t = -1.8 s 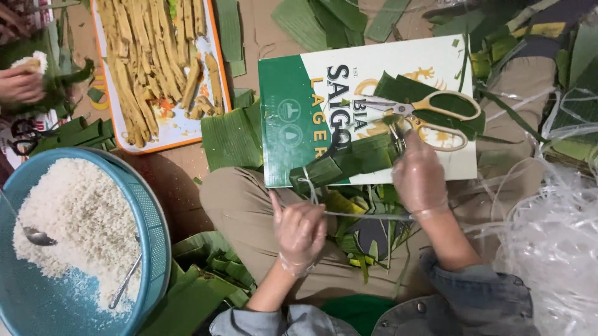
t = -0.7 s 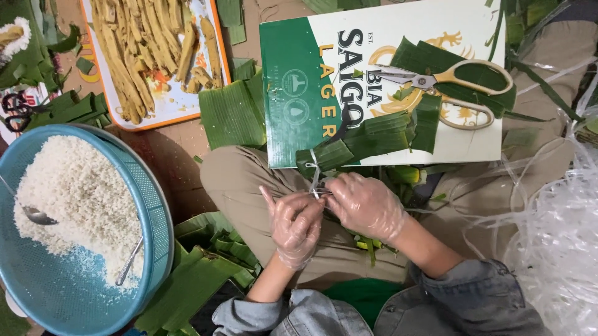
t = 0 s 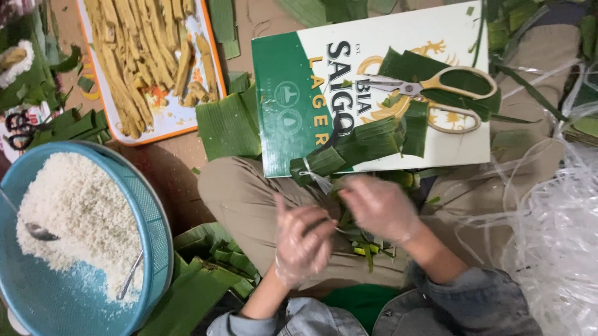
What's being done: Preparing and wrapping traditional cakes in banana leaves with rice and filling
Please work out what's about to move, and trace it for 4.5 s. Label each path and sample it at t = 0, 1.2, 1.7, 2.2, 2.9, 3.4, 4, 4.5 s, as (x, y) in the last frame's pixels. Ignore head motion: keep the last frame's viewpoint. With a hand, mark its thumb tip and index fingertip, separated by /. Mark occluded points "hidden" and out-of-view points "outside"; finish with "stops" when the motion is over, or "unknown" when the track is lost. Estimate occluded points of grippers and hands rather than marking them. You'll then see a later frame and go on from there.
banana-leaf wrapped rice cake: (348, 151) (343, 165) (327, 151) (344, 167) (345, 202) (300, 168) (329, 172) (350, 174)
gold-handled scissors: (423, 91) (415, 93) (420, 170) (408, 183) (400, 211) (410, 199) (419, 142) (397, 114)
clear plastic tying string: (325, 222) (439, 183) stops
left hand: (331, 228)/(335, 218) (360, 174)/(358, 140) (332, 160)/(328, 160) (349, 180)/(351, 170) (351, 218)/(361, 206) (315, 167)/(314, 141) (357, 176)/(342, 144) (375, 174)/(363, 141)
right hand: (348, 191)/(350, 185) (437, 114)/(442, 90) (418, 217)/(428, 157) (407, 215)/(419, 182) (411, 242)/(410, 217) (414, 217)/(428, 216) (417, 167)/(434, 160) (391, 189)/(396, 169)

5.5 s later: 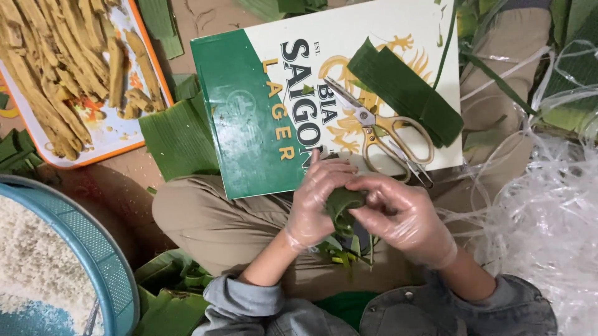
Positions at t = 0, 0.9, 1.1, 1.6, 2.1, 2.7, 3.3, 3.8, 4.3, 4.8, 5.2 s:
banana-leaf wrapped rice cake: (343, 205) (346, 199) (339, 199) (334, 199) (334, 200) (331, 197) (317, 208) (326, 208) (339, 201) (348, 203) (337, 197)
banana leaf strip: (414, 95) (414, 95) (414, 95) (414, 95) (413, 94) (439, 117) (330, 209) (328, 192) (341, 203) (355, 211) (345, 203)
left hand: (368, 205)/(356, 182) (338, 212)/(356, 178) (340, 212)/(349, 188) (332, 209)/(346, 186) (336, 208)/(330, 184) (337, 202)/(325, 182) (338, 210)/(320, 194) (335, 214)/(320, 194) (346, 212)/(349, 180) (352, 221)/(356, 183) (356, 203)/(353, 181)
right hand: (359, 214)/(351, 188) (360, 202)/(354, 183) (361, 204)/(350, 184) (355, 207)/(334, 194) (426, 112)/(451, 101) (443, 148)/(449, 130) (344, 227)/(345, 202) (340, 222)/(332, 190) (332, 201)/(337, 170) (364, 208)/(369, 207) (519, 131)/(541, 115)

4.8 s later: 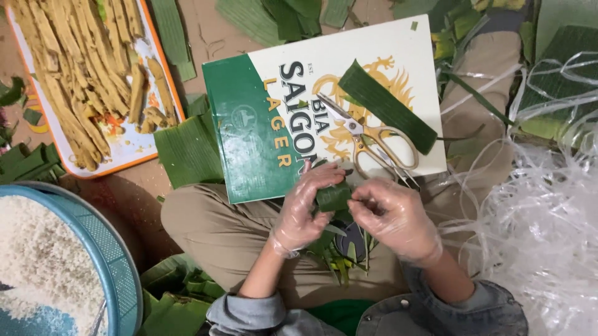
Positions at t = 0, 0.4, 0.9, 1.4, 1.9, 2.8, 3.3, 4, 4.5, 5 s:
banana-leaf wrapped rice cake: (333, 198) (325, 195) (327, 193) (322, 187) (324, 189) (328, 192) (322, 191) (320, 181) (330, 178) (341, 188)
banana leaf strip: (333, 196) (327, 193) (328, 190) (321, 183) hidden hidden hidden hidden hidden hidden
banana leaf strip: (388, 107) (388, 107) (386, 98) (359, 135) (321, 186) (320, 177) (317, 186) (319, 178) (333, 177) (341, 187)
left hand: (335, 211)/(339, 179) (343, 202)/(338, 179) (344, 204)/(342, 183) (337, 198)/(340, 178) (314, 205)/(315, 201) (303, 200)/(310, 197) (308, 195)/(327, 165) (347, 190)/(335, 164) (355, 186)/(343, 161) (357, 185)/(348, 168)
right hand: (349, 203)/(353, 202) (484, 134)/(501, 119) (395, 131)/(406, 117) (397, 140)/(401, 128) (332, 207)/(330, 186) (326, 206)/(320, 173) (318, 204)/(323, 183) (357, 188)/(348, 159) (370, 200)/(375, 199) (377, 200)/(371, 189)

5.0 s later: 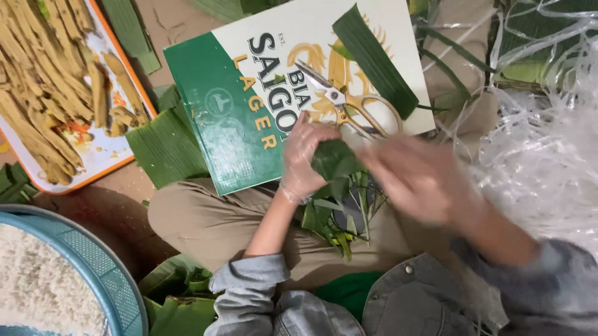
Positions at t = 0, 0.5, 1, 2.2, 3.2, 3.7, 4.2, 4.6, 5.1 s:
banana-leaf wrapped rice cake: (334, 161) (350, 155) (329, 144) (332, 133) (305, 148) (308, 147) (302, 149) (296, 152) (289, 154)
banana leaf strip: (334, 159) (352, 153) (329, 142) (333, 131) hidden hidden hidden hidden hidden
clear plastic tying string: (360, 135) (341, 191) (349, 156) (327, 163) (304, 137) (323, 166) (319, 144) (335, 145) (298, 137)
left hand: (350, 154)/(339, 137) (365, 169)/(352, 129) (354, 150)/(336, 125) (319, 149)/(318, 115) (303, 147)/(309, 142) (332, 158)/(319, 144) (310, 139)/(309, 131) (305, 142)/(302, 143) (308, 148)/(305, 146)
right hand: (373, 167)/(366, 155) (370, 196)/(367, 188) (363, 163)/(357, 160) (331, 152)/(322, 147) (307, 139)/(307, 133) (312, 151)/(310, 161) (317, 160)/(309, 157) (350, 147)/(338, 133) (296, 158)/(299, 139)

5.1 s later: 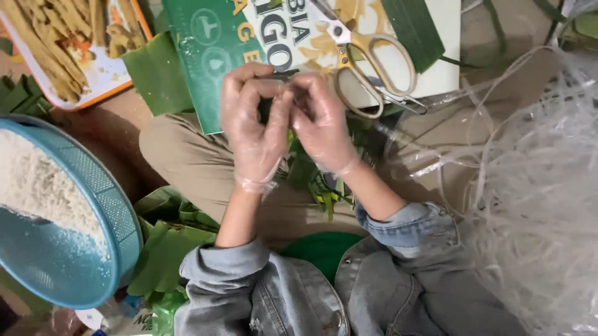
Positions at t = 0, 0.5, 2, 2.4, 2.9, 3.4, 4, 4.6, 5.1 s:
banana-leaf wrapped rice cake: (271, 103) (291, 90) (294, 85) (301, 86) (288, 86) (265, 97) stops
small metal thread snips: (400, 98) (400, 98) (400, 98) (400, 98) (400, 98) (397, 92) (421, 112) (237, 137) (237, 128)
clear plastic tying string: (283, 82) (297, 82) (292, 92) (305, 103) (300, 106) (267, 112) (275, 164) (209, 153) (209, 158)
left hand: (289, 96)/(284, 94) (286, 100)/(286, 89) (293, 102)/(288, 97) (305, 111)/(299, 100) (276, 95)/(284, 98) (207, 109)/(228, 78) (254, 151)/(250, 142) (209, 175)/(210, 167) (205, 192)/(213, 175)
right hand: (286, 108)/(289, 85) (307, 83)/(306, 74) (301, 95)/(295, 92) (312, 102)/(310, 109) (303, 114)/(300, 123) (391, 102)/(400, 82) (441, 124)/(434, 88) (240, 143)/(250, 135) (239, 132)/(254, 124)

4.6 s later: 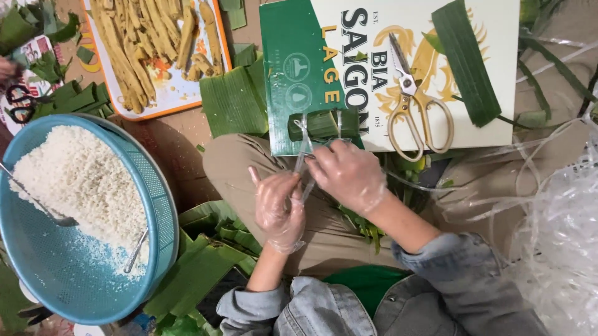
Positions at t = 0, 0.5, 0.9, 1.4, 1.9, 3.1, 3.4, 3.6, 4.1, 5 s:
banana-leaf wrapped rice cake: (323, 125) (323, 125) (323, 125) (320, 126) (349, 163) (326, 185) (335, 191) (329, 185) (321, 175) (317, 175)
small metal thread snips: (310, 156) (315, 148) (310, 147) (411, 88) stops
clear plastic tying string: (303, 163) (306, 168) (306, 176) (308, 133) (359, 157) (354, 166) (364, 169) (355, 162) (353, 171) (337, 157)
left hand: (302, 183)/(302, 176) (299, 197)/(303, 184) (300, 199)/(304, 190) (315, 207)/(318, 175) (361, 197)/(324, 147) (331, 180)/(334, 157) (362, 193)/(343, 158) (353, 179)/(337, 148) (363, 178)/(336, 150) (340, 181)/(325, 138)
right hand: (312, 161)/(323, 155) (319, 151)/(331, 146) (312, 149)/(324, 148) (339, 147)/(331, 103) (374, 195)/(379, 160) (376, 189)/(379, 176) (395, 172)/(392, 170) (375, 181)/(380, 162) (361, 184)/(364, 166) (365, 186)/(367, 161)

